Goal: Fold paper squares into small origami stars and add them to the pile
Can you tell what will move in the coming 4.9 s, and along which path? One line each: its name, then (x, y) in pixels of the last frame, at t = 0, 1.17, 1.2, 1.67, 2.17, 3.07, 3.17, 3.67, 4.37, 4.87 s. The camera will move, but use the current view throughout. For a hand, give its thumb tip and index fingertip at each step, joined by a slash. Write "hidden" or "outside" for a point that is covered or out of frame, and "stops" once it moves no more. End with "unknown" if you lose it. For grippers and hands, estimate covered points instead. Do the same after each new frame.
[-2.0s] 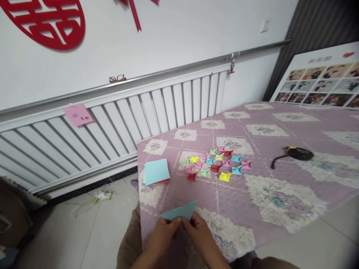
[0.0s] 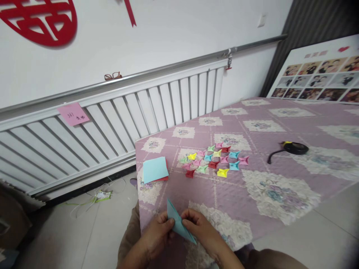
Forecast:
light blue folded origami paper: (178, 222) (177, 224) (177, 224) (176, 224) (177, 221) (176, 219) (177, 221) (178, 227) (175, 219) (178, 215)
right hand: (181, 220)/(182, 223) (179, 222)/(180, 227) (179, 222)/(180, 227) (180, 224)/(180, 227) (180, 223)/(181, 229) (182, 219)/(178, 223) (182, 220)/(176, 224) (183, 230)/(175, 231) (183, 232)/(176, 231) (185, 230)/(181, 230)

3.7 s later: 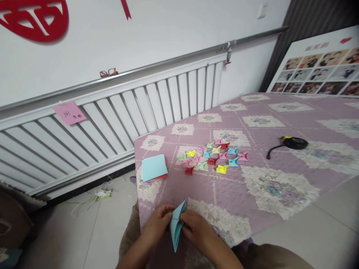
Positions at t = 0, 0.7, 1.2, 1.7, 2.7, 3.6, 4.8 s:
light blue folded origami paper: (177, 223) (174, 217) (177, 212) (177, 216) (184, 206) (183, 209) (184, 215)
left hand: (176, 214)/(176, 211) (171, 217)/(180, 206) (173, 218)/(175, 222) (173, 227)/(172, 228) (177, 220)/(177, 225) (180, 221)/(179, 225) (183, 219)/(180, 208)
right hand: (182, 227)/(174, 228) (182, 229)/(175, 228) (184, 227)/(180, 227) (185, 228)/(182, 229) (186, 213)/(182, 212) (186, 212)/(184, 213) (186, 210)/(189, 218)

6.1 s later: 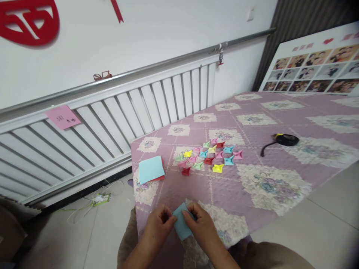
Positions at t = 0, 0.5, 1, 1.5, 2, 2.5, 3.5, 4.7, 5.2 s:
light blue folded origami paper: (182, 221) (182, 222) (183, 218) (184, 217) (175, 222) (174, 222) (173, 215) (179, 219) (178, 221)
left hand: (173, 218)/(170, 219) (174, 217)/(170, 214) (182, 222)/(180, 218) (185, 231)/(187, 235) (177, 238)/(178, 244) (173, 254)/(178, 234) (179, 254)/(181, 237) (173, 254)/(176, 224) (173, 265)/(179, 238)
right hand: (184, 211)/(188, 217) (183, 210)/(183, 204) (184, 207)/(185, 213) (187, 204)/(187, 211) (179, 210)/(179, 216) (177, 210)/(177, 216) (175, 220)/(169, 217) (184, 252)/(172, 229) (182, 250)/(180, 223)

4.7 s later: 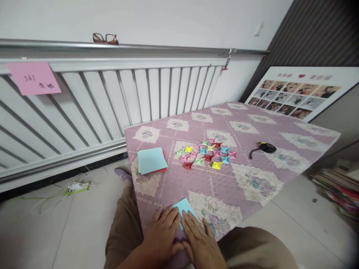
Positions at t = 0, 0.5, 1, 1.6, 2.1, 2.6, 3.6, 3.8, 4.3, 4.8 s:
left hand: (180, 242)/(183, 215) (180, 251)/(186, 227) (178, 254)/(186, 228) (177, 251)/(183, 218) (179, 249)/(177, 212) (175, 216)/(176, 212) (179, 217)/(182, 201) stops
right hand: (188, 238)/(178, 219) (187, 238)/(186, 213) (184, 216)/(186, 196) (192, 245)/(188, 219) (181, 249)/(179, 225) (190, 213)/(191, 202) (188, 212)/(189, 197) (187, 211)/(187, 198) (188, 210)/(187, 206) (189, 207)/(187, 209)

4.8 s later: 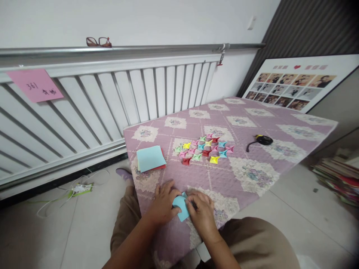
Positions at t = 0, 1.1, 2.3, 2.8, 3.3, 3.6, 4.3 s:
left hand: (179, 210)/(181, 196) (176, 202)/(176, 205) (174, 207)/(174, 209) (174, 210)/(178, 206) (176, 215)/(182, 208) (175, 215)/(179, 206) (165, 211)/(172, 201)
right hand: (188, 201)/(186, 202) (191, 206)/(190, 210) (191, 211)/(191, 217) (192, 213)/(189, 213) (193, 218)/(187, 208) (183, 226)/(178, 210) (182, 239)/(178, 214)

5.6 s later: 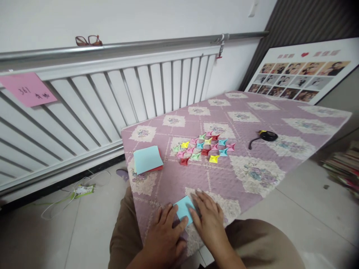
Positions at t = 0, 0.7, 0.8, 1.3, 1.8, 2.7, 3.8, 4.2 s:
right hand: (193, 208)/(192, 197) (190, 201)/(189, 201) (190, 200)/(190, 202) (190, 208)/(187, 206) (192, 213)/(189, 217) (191, 219)/(187, 217) (193, 227)/(188, 216) (186, 244)/(181, 218)

